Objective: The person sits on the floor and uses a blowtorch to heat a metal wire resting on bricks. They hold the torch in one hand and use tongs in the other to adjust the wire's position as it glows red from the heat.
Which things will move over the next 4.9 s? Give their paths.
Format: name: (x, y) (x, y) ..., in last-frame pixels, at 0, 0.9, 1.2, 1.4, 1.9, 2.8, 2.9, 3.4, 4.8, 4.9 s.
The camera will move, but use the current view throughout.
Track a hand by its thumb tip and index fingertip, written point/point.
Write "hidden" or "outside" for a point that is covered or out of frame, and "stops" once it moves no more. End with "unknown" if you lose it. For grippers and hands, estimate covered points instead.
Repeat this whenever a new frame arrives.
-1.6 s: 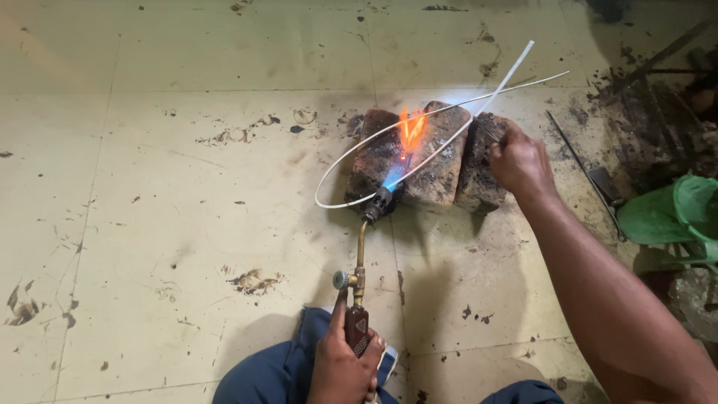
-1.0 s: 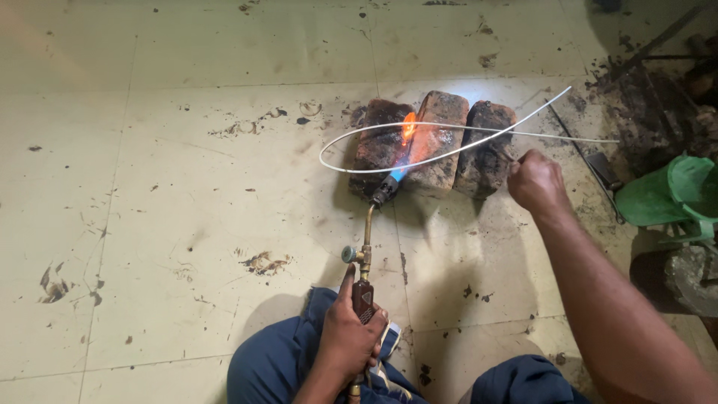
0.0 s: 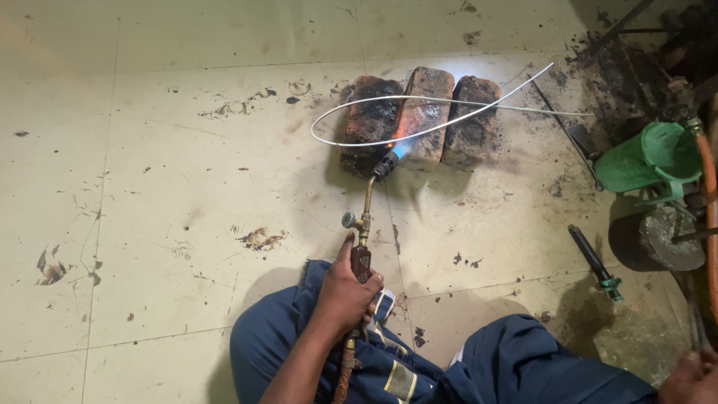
metal tweezer tongs: (698, 328) (659, 312) stops
left hand: (379, 277)/(349, 233) (381, 273)/(359, 234) (380, 269)/(370, 247) (380, 269)/(370, 249) (376, 268)/(365, 255) (374, 268)/(364, 256) (374, 269)/(363, 257) (374, 269)/(364, 255) (383, 270)/(371, 257) (384, 269)/(372, 255)
right hand: (686, 337)/(698, 334) (663, 334)/(673, 345) (661, 335)/(671, 344) (660, 332)/(674, 342) stops

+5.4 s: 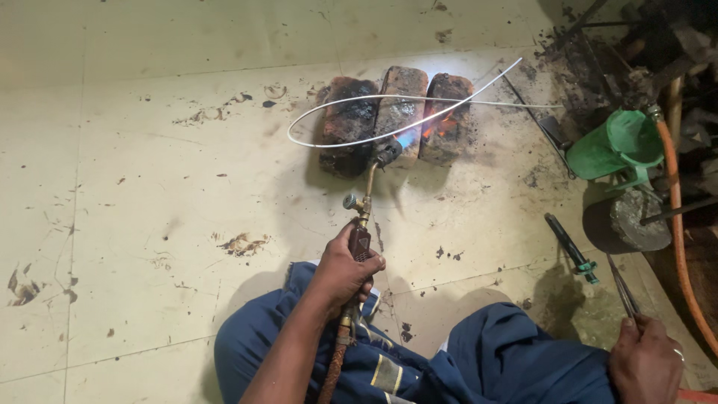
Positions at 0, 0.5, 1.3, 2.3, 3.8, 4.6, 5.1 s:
brass gas blowtorch with brown handle: (366, 208) (361, 207) (365, 207) (367, 206) (370, 208) (370, 206) (332, 218)
left hand: (383, 259)/(371, 240) (382, 257)/(369, 241) (386, 257)/(373, 238) (387, 258)/(374, 238) (390, 261)/(378, 244) (391, 260)/(377, 238) (357, 268)/(344, 256)

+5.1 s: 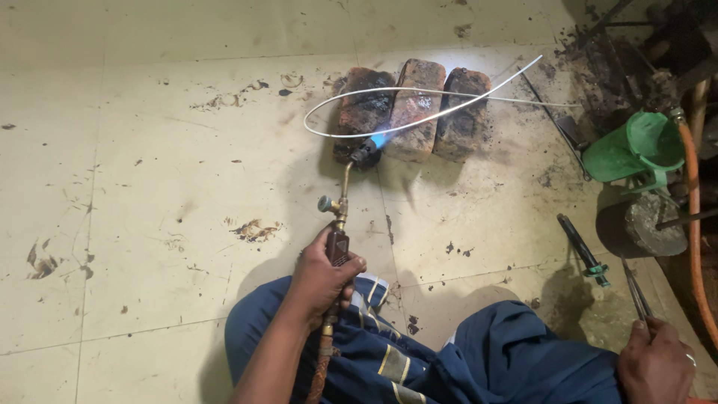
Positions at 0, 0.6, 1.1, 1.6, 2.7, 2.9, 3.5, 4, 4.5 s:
brass gas blowtorch with brown handle: (342, 209) (324, 215) (341, 210) (368, 214) (369, 218) (369, 219) (373, 218) (374, 217) (378, 214)
metal tweezer tongs: (637, 293) (641, 287) (627, 279) (477, 163) (462, 141) (461, 143) (465, 142) (436, 147) (461, 199)
left hand: (366, 260)/(353, 247) (353, 262)/(341, 250) (367, 262)/(354, 249) (389, 265)/(377, 250) (395, 269)/(381, 248) (395, 269)/(382, 252) (398, 270)/(383, 245) (398, 268)/(384, 249) (400, 265)/(386, 240)
right hand: (641, 315)/(649, 324) (644, 308)/(653, 318) (626, 295)/(632, 299) (488, 181)/(491, 184) (478, 157)/(477, 163) (475, 156)/(474, 162) (479, 157)/(477, 163) (452, 162)/(453, 168) (477, 223)/(472, 225)

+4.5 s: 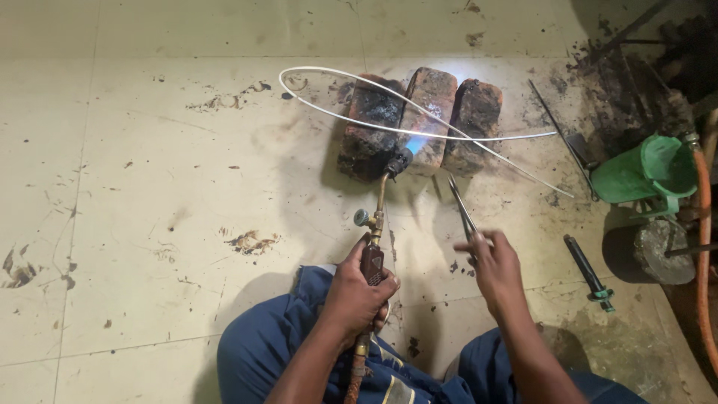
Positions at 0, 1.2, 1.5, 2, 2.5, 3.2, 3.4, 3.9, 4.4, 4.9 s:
brass gas blowtorch with brown handle: (378, 223) (368, 215) (369, 215) (370, 216) (359, 215) (363, 216) (367, 215) (368, 216) stops
metal tweezer tongs: (463, 210) (468, 263) (467, 264) (467, 264) (465, 263) stops
left hand: (398, 279)/(385, 250) (389, 267)/(371, 232) (390, 269)/(369, 230) (392, 267)/(378, 247) (383, 268)/(367, 242) (385, 268)/(372, 248) (387, 269)/(374, 246) (387, 271)/(372, 240) (389, 272)/(365, 232) (391, 272)/(373, 235)
right hand: (478, 236)/(472, 238) (479, 295)/(483, 293) (478, 296)/(481, 293) (477, 296)/(481, 293) (476, 294)/(479, 293) stops

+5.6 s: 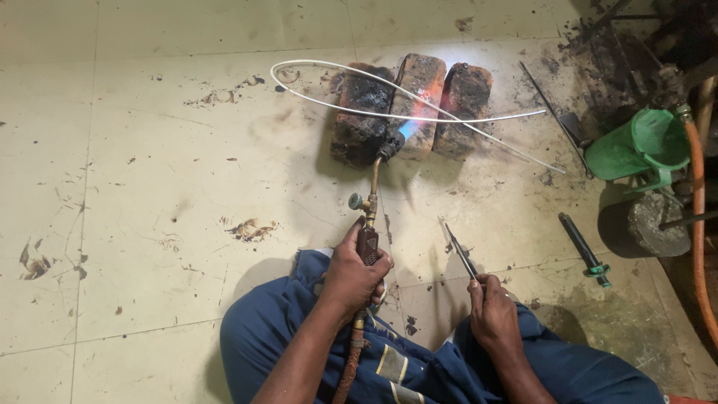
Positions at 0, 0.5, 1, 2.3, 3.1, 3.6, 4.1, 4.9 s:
left hand: (391, 261)/(364, 218) (391, 260)/(366, 217) (400, 259)/(379, 224) (404, 256)/(391, 236) (398, 257)/(380, 224) (396, 257)/(376, 221) (394, 256)/(373, 224) (384, 256)/(357, 219)

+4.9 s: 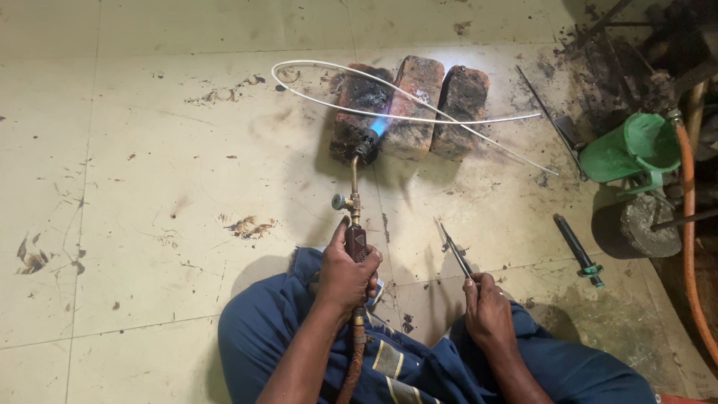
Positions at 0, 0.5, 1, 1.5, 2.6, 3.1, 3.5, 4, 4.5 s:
brass gas blowtorch with brown handle: (356, 205) (365, 206) (393, 207) (397, 205) (392, 205) (389, 203) (393, 205) stops
left hand: (381, 255)/(354, 218) (388, 256)/(362, 218) (409, 258)/(393, 227) (413, 254)/(398, 219) (411, 253)/(399, 225) (408, 250)/(397, 234) (412, 253)/(401, 233) (413, 254)/(401, 225) (413, 253)/(401, 221)

